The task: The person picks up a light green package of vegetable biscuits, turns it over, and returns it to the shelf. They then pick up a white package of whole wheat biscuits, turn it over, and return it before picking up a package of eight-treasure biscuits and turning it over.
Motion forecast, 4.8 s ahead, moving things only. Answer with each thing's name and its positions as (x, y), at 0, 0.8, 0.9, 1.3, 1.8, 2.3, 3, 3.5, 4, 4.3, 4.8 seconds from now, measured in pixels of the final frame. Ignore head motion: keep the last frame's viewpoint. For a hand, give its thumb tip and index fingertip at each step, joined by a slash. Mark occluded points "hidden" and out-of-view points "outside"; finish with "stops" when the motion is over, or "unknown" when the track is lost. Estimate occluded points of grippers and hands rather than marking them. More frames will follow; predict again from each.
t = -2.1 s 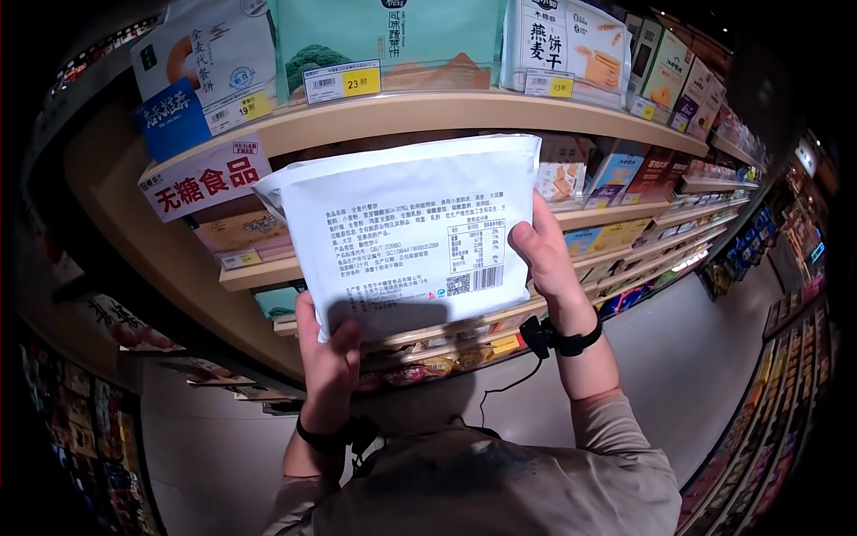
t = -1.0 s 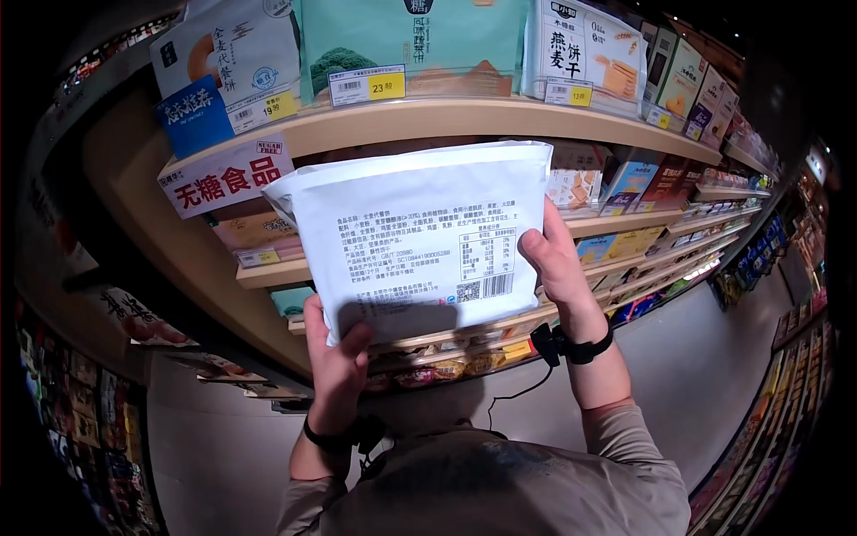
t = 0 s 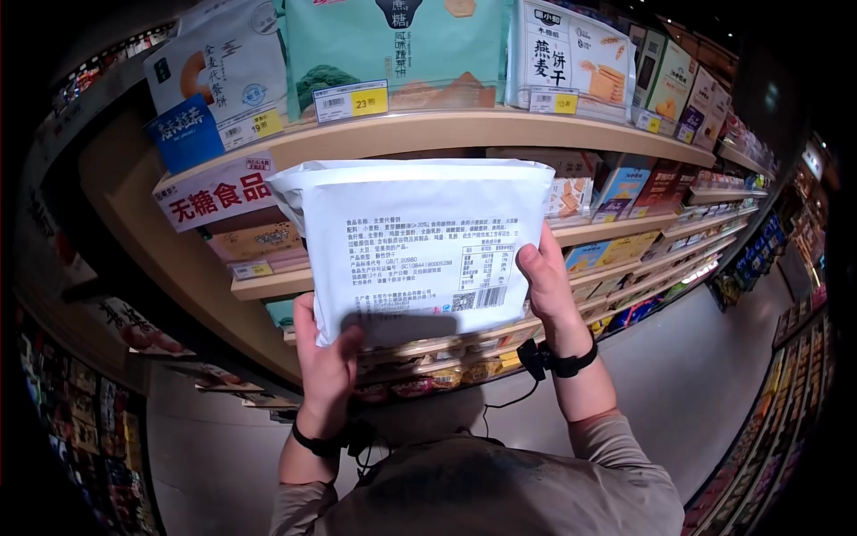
white whole wheat biscuit package: (420, 251) (455, 216) (459, 214) (482, 211) (511, 227) (515, 230) (515, 251) (478, 218) (409, 208) (375, 231) (367, 257)
left hand: (360, 324)/(329, 294) (396, 288)/(352, 252) (404, 285)/(357, 248) (425, 265)/(386, 207) (450, 271)/(418, 183) (453, 275)/(431, 187) (442, 277)/(440, 186) (408, 278)/(383, 189) (340, 289)/(306, 232) (302, 320)/(267, 263) (301, 328)/(279, 284)
right hand: (522, 243)/(506, 208) (553, 257)/(524, 224) (552, 262)/(522, 230) (539, 286)/(510, 251) (509, 313)/(480, 277) (510, 311)/(476, 276) (484, 338)/(446, 329) (508, 308)/(472, 277) (515, 271)/(487, 231) (492, 274)/(469, 224) (484, 263)/(466, 220)

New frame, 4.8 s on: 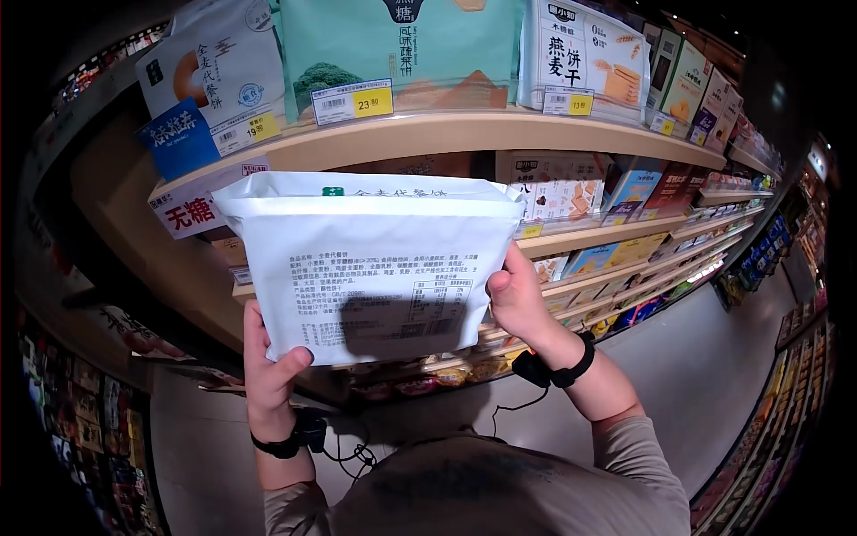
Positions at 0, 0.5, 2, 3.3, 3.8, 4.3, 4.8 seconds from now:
white whole wheat biscuit package: (372, 271) (399, 265) (376, 451) (264, 479) hidden (157, 21) (176, 68)
left hand: (304, 347)/(280, 298) (331, 356)/(299, 312) outside/(281, 515) (173, 510)/(118, 420) unknown
right hand: (495, 278)/(475, 228) (528, 274)/(490, 234) (516, 518)/(467, 418) (446, 471)/outside unknown

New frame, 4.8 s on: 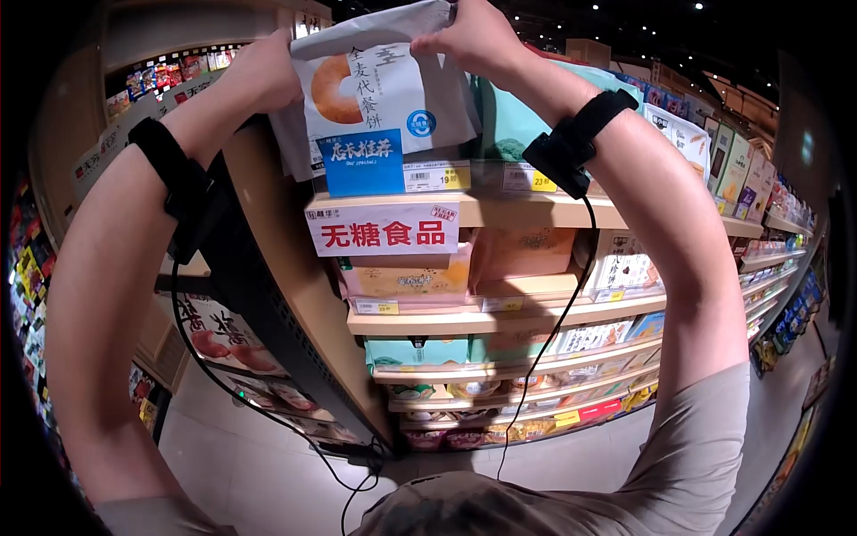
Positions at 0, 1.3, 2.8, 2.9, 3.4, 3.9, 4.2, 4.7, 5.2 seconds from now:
white whole wheat biscuit package: (378, 94) (382, 125) stops
white eight-treasure biscuit package: (625, 265) (625, 265) (639, 262) (640, 262) (671, 280) (713, 364) (724, 364) (729, 374) (712, 386)
left hand: (294, 92)/(289, 43) (305, 426)/(301, 419) (614, 261)/(607, 259) (612, 264)/(607, 255) (636, 298)/(622, 271) (679, 378)/(686, 369) (685, 379)/(696, 362) (684, 384)/(673, 367) (693, 417)/(658, 381)
right hand: (420, 43)/(447, 1) (666, 454)/(671, 458) (658, 507)/(662, 508) (665, 490)/(669, 491) (683, 415)/(686, 409) (714, 358)/(724, 321) (728, 361)/(731, 349) (733, 378)/(743, 366) (717, 376)/(730, 370)

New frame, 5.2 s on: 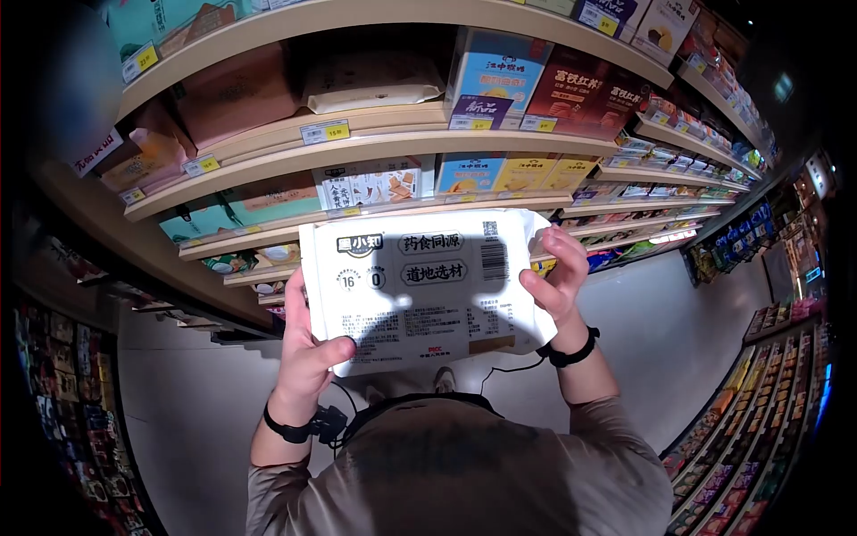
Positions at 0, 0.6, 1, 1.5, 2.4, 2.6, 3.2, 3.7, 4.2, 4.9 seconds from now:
white eight-treasure biscuit package: (426, 292) (416, 266) (414, 269) (427, 269) (438, 300) (436, 298) (445, 300) (441, 286) (403, 299) (412, 288)
left hand: (351, 340)/(321, 256) (347, 326)/(304, 233) (358, 334)/(298, 244) (368, 332)/(307, 251) (371, 302)/(328, 305) (352, 300)/(330, 325) (363, 317)/(349, 336) (367, 285)/(330, 286) (342, 273)/(341, 251) (321, 289)/(314, 257)
right hand: (510, 272)/(521, 269) (522, 254)/(520, 213) (542, 276)/(509, 234) (535, 278)/(533, 233) (530, 292)/(546, 277) (526, 274)/(539, 262) (530, 270)/(533, 257) (526, 287)/(548, 274) (487, 335)/(497, 332) (507, 303)/(520, 303)

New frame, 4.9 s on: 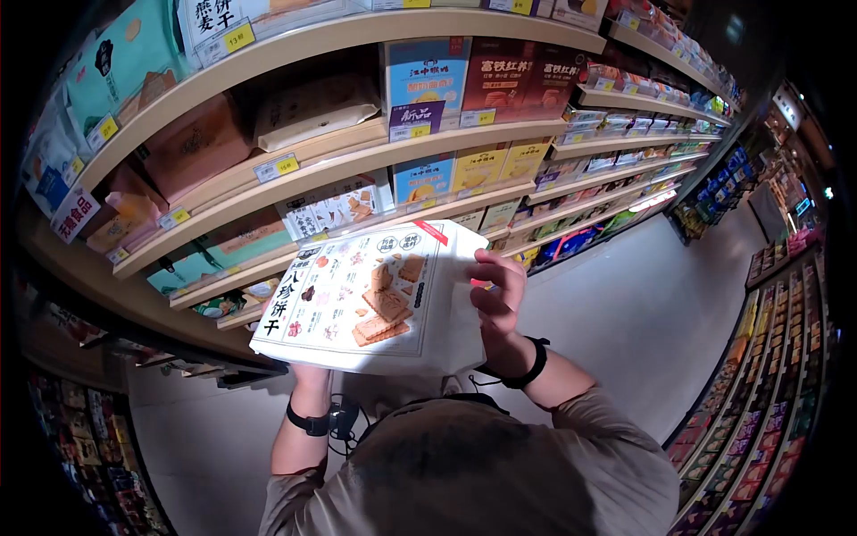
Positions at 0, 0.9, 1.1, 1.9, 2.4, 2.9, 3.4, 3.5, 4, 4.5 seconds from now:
white eight-treasure biscuit package: (372, 297) (405, 322) (410, 322) (404, 307) (395, 305) (392, 302) (387, 300) (389, 299) (379, 304) (385, 276)
left hand: (291, 312)/(283, 285) (337, 332)/(308, 317) (336, 339)/(306, 327) (317, 340)/(290, 318) (317, 330)/(290, 306) (317, 329)/(288, 305) (322, 333)/(294, 311) (325, 333)/(295, 312) (331, 336)/(297, 316) (331, 325)/(295, 309)
right hand: (460, 295)/(467, 293) (491, 304)/(518, 289) (502, 302)/(525, 274) (480, 291)/(497, 284) (482, 304)/(507, 270) (474, 292)/(486, 269) (450, 291)/(481, 276) (446, 296)/(480, 276) (434, 307)/(470, 282) (428, 285)/(456, 264)

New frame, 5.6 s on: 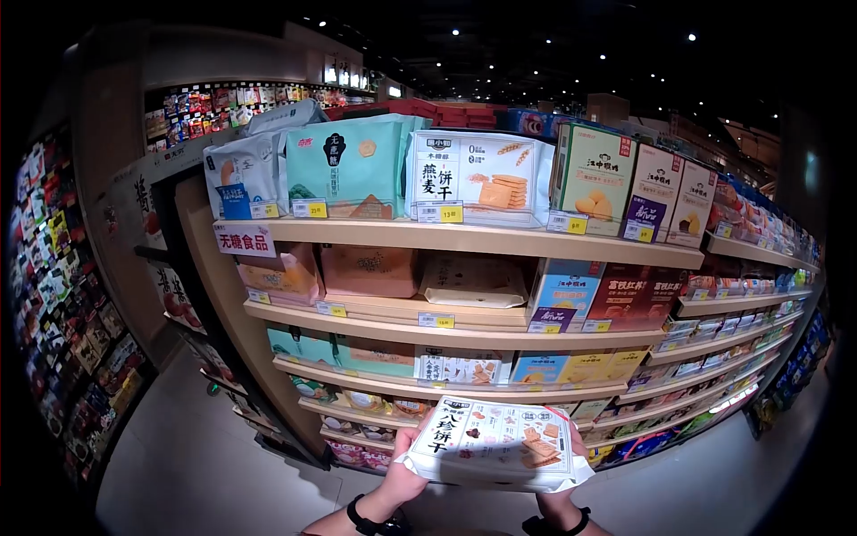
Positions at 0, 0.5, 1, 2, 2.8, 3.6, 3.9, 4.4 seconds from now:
white eight-treasure biscuit package: (498, 444) (511, 449) (500, 454) (389, 446) (459, 445) (464, 456) (476, 458) (483, 461)
left hand: (448, 453)/(423, 435) (444, 457)/(427, 441) (428, 471)/(424, 446) (326, 465)/(318, 441) (401, 471)/(382, 445) (407, 474)/(388, 457) (411, 474)/(401, 457) (430, 475)/(413, 433)
right hand: (544, 444)/(564, 412) (581, 449)/(567, 415) (571, 478)/(566, 432) (443, 480)/(462, 445) (497, 477)/(519, 443) (506, 487)/(512, 454) (511, 492)/(515, 461) (516, 493)/(515, 467)

